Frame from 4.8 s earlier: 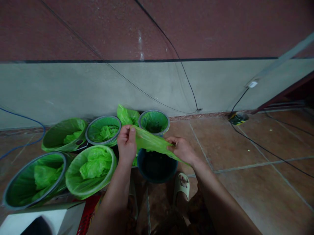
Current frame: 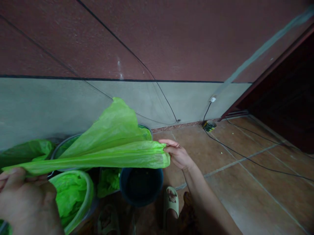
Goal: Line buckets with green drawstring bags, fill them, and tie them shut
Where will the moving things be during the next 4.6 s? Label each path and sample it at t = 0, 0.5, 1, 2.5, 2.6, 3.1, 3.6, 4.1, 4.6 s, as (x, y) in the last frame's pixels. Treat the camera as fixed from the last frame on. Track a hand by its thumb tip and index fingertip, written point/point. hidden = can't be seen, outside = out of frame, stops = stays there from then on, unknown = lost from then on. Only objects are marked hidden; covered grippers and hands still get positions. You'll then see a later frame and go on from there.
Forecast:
green drawstring plastic bag: (110, 142) (111, 138) (133, 121) (149, 154) (149, 153) (157, 153) (162, 151) (153, 147) (161, 143)
right hand: (163, 151)/(159, 142) (161, 146)/(160, 143) (159, 145)/(158, 143) (149, 157)/(148, 149) (148, 158)/(147, 147) (177, 137)/(178, 137) (205, 135)/(208, 137) (206, 134)/(209, 137) (231, 139)/(232, 139)

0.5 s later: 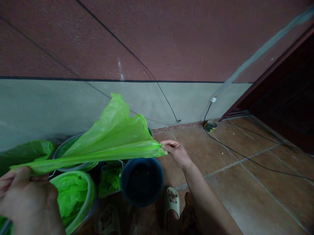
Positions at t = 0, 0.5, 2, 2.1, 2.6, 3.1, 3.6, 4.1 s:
green drawstring plastic bag: (112, 138) (134, 121) (150, 154) (150, 153) (158, 153) (163, 151) (154, 147) (162, 143)
right hand: (161, 146)/(161, 143) (160, 145)/(158, 143) (150, 157)/(149, 149) (149, 158)/(148, 147) (178, 137)/(179, 137) (206, 135)/(209, 137) (207, 134)/(209, 137) (232, 139)/(233, 139)

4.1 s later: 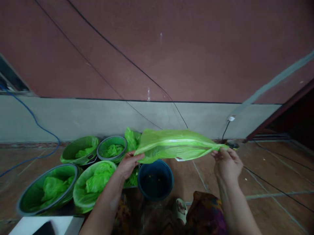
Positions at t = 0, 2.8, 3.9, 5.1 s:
green drawstring plastic bag: (173, 144) (135, 220) (137, 219) (145, 217)
right hand: (222, 149)/(225, 150) (169, 200)/(168, 194) (190, 202)/(184, 180) (187, 184)/(181, 195)

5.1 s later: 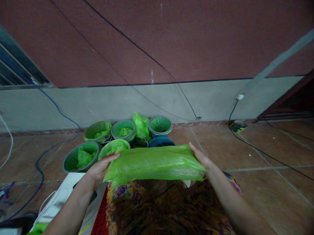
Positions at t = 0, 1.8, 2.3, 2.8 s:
green drawstring plastic bag: (153, 165) (154, 147) (162, 150) (163, 152)
left hand: (122, 156)/(124, 151) (144, 144)/(147, 145) (162, 155)/(163, 152) (147, 146)/(148, 145)

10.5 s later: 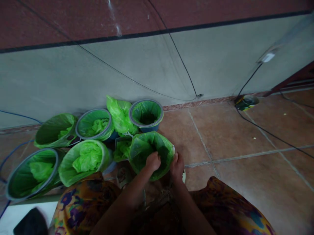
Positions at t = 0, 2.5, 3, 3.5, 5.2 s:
left hand: (160, 156)/(160, 157) (153, 140)/(153, 142) (151, 147)/(150, 149) (145, 139)/(146, 138) (138, 146)/(138, 146)
right hand: (176, 154)/(172, 154) (165, 141)/(163, 142) (156, 133)/(155, 132) (155, 139)/(156, 139) (150, 134)/(150, 130)

